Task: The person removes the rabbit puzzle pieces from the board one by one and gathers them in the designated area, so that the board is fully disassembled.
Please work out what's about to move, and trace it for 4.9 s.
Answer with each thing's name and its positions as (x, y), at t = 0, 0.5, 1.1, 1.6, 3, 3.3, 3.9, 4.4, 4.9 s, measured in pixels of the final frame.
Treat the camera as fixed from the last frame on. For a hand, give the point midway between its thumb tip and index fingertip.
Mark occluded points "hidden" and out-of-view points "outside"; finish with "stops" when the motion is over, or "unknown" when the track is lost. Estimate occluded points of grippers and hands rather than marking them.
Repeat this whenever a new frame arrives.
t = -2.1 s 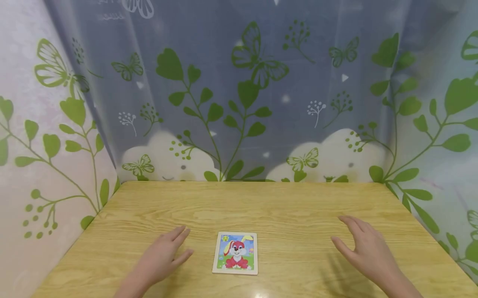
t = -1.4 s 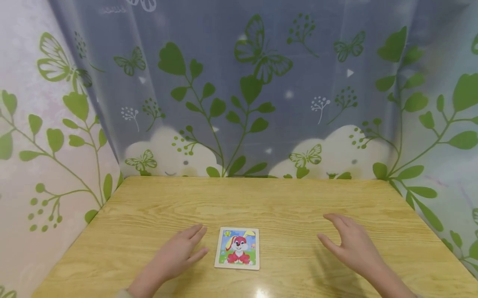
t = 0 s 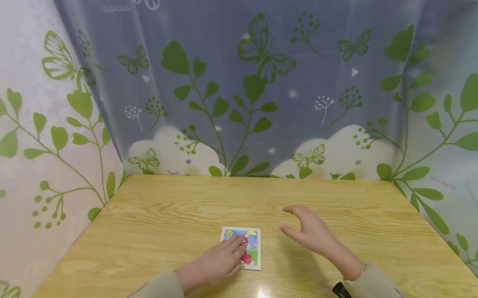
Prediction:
right hand: (279, 214) (264, 219) (248, 221) (239, 220) (233, 224) (231, 227) stops

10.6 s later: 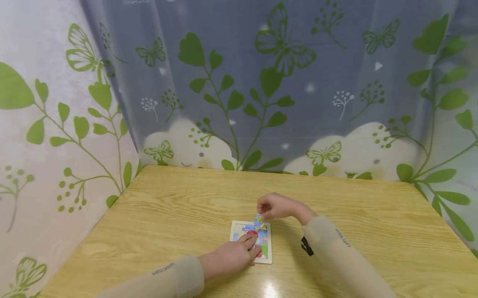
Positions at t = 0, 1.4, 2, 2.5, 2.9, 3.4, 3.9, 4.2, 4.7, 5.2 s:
blue corner puzzle piece with yellow butterfly: (259, 220) (284, 222) (293, 223) stops
right hand: (261, 213) (284, 215) (291, 216) stops

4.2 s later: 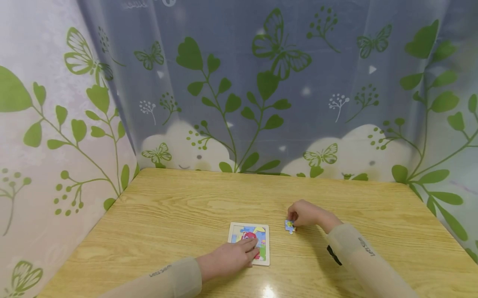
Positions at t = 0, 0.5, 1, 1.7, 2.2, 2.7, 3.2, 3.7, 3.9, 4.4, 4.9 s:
right hand: (290, 218) (290, 218) (290, 218) (287, 217) (278, 219) (268, 220) (261, 222) (258, 222) (257, 222) (249, 222) (245, 223)

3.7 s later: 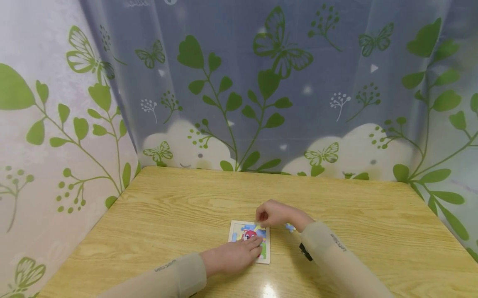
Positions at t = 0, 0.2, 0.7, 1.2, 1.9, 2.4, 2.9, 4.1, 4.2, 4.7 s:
right hand: (259, 220) (258, 220) (250, 221) (246, 221) (248, 225) (248, 226) (249, 226) (249, 225) (249, 224) (248, 220)

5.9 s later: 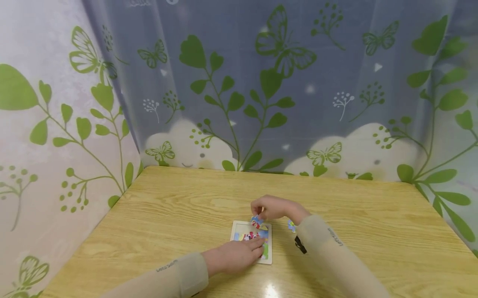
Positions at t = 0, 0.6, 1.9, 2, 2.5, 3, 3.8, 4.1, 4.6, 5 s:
blue puzzle piece with red rabbit head: (257, 221) (270, 219) (302, 223) (305, 223) stops
right hand: (257, 214) (269, 212) (300, 215) (302, 215) (306, 217) (306, 218) stops

